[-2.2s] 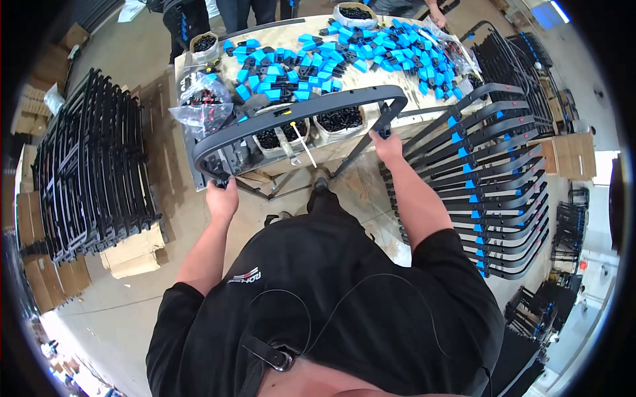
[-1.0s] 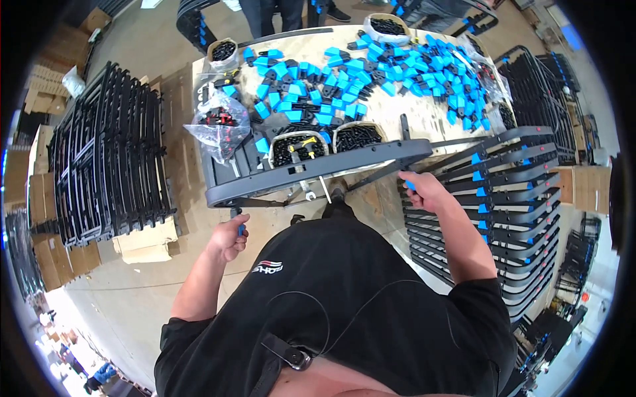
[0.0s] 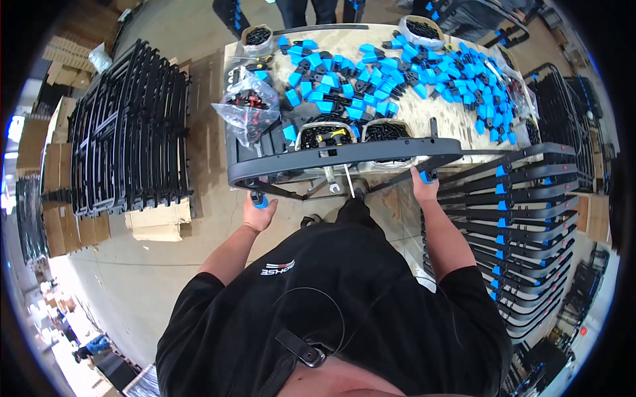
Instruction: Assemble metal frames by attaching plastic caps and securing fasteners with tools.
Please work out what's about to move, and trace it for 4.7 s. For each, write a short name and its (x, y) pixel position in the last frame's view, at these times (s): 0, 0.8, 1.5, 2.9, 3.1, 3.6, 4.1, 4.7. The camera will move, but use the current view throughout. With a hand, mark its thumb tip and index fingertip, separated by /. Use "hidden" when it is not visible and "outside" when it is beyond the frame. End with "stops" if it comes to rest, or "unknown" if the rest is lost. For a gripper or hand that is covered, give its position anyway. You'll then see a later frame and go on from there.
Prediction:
black metal frame with blue caps: (343, 154) (336, 150) (351, 152) (351, 152) (351, 152) (351, 152) (351, 152) (348, 173)
small red and black plastic clip: hidden hidden hidden (320, 137) (321, 143) (325, 149) (324, 150) (327, 167)
left hand: (277, 201)/(265, 183) (271, 205)/(258, 188) (244, 108)/(236, 103) (323, 148)/(317, 138) (320, 149)/(316, 141) (321, 160)/(320, 145) (322, 169)/(320, 138) (328, 186)/(325, 162)
right hand: (411, 170)/(417, 170) (319, 72)/(325, 68) (316, 104)/(322, 98) (314, 99)/(319, 92) (314, 98)/(318, 91) (314, 95)/(319, 88) (313, 94)/(324, 93) (315, 98)/(323, 96)

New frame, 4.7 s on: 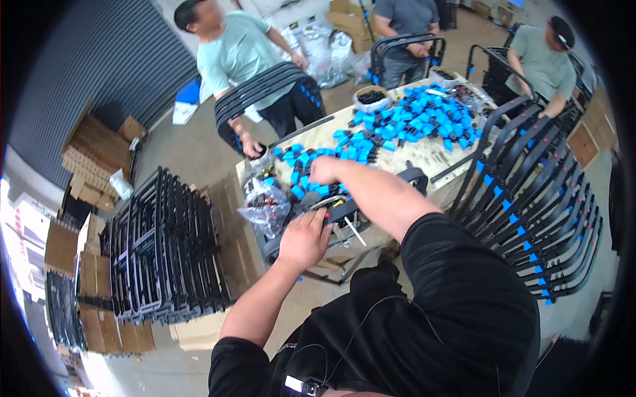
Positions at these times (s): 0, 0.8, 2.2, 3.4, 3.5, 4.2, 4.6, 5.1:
black metal frame with blue caps: (340, 210) (442, 269) (507, 349) (583, 331) (584, 321) (564, 278) (554, 269) (547, 264)
small red and black plastic clip: (327, 214) (385, 257) (464, 310) (571, 332) (571, 322) (545, 290) (538, 285) (537, 268)
left hand: (332, 227)/(325, 212) (400, 283)/(399, 270) (481, 350)/(482, 354) (583, 314)/(585, 310) (582, 312)/(583, 308) (571, 314)/(574, 313) (568, 306)/(570, 307) (573, 302)/(570, 299)
right hand: (312, 183)/(318, 179) (426, 235)/(424, 229) (559, 374)/(548, 379) unknown

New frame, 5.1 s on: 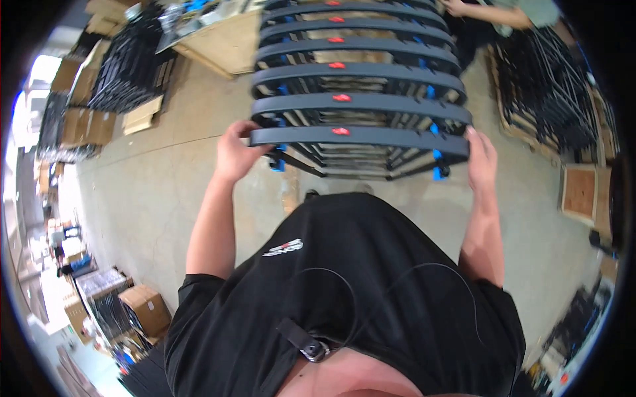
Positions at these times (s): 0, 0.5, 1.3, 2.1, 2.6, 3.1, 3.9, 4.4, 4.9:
black metal frame with blue caps: (358, 136) (180, 117) stops
small red and black plastic clip: (341, 131) (416, 117) hidden hidden hidden hidden hidden hidden hidden
bare black metal frame: hidden hidden (122, 53) (122, 53) (122, 53) (122, 53) (123, 56) (114, 48) (107, 44)
left hand: (267, 146)/(257, 131) (252, 214)/(251, 221) (195, 208)/(199, 212) (159, 172)/(163, 174) (136, 139)/(139, 143) (124, 114)/(125, 115) (113, 87)/(114, 86) (99, 75)/(99, 76) (93, 52)/(93, 53)
right hand: (473, 132)/(467, 135) (446, 217)/(448, 215) (255, 135)/(259, 135) (182, 86)/(184, 86) (203, 79)/(205, 81) (161, 66)/(162, 67) (159, 63)/(162, 65) (117, 46)/(125, 42) (126, 36)/(126, 38)

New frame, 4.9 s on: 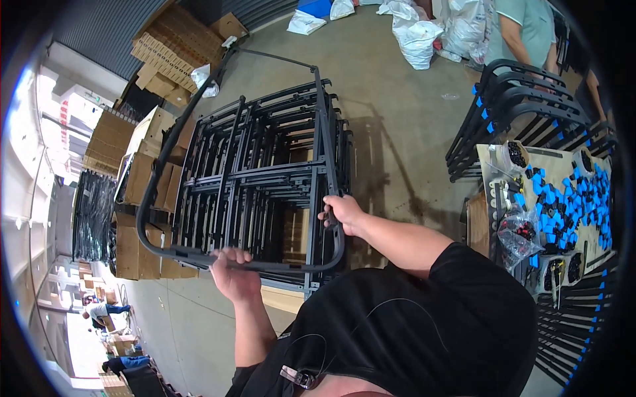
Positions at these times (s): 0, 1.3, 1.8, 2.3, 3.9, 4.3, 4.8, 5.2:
bare black metal frame: (243, 198) (410, 335) (438, 390) (491, 339) (541, 325) (515, 331) (548, 313) (560, 289)
left hand: (220, 254)/(221, 258) (383, 373)/(386, 370) outside (529, 395)/(525, 393) (542, 360)/(546, 344) (492, 343)/(487, 345) (540, 330)/(528, 343) (559, 307)/(550, 321)
right hand: (324, 199)/(324, 203) (425, 390)/(418, 391) outside outside (568, 344)/(568, 344) (570, 347)/(569, 344) unknown

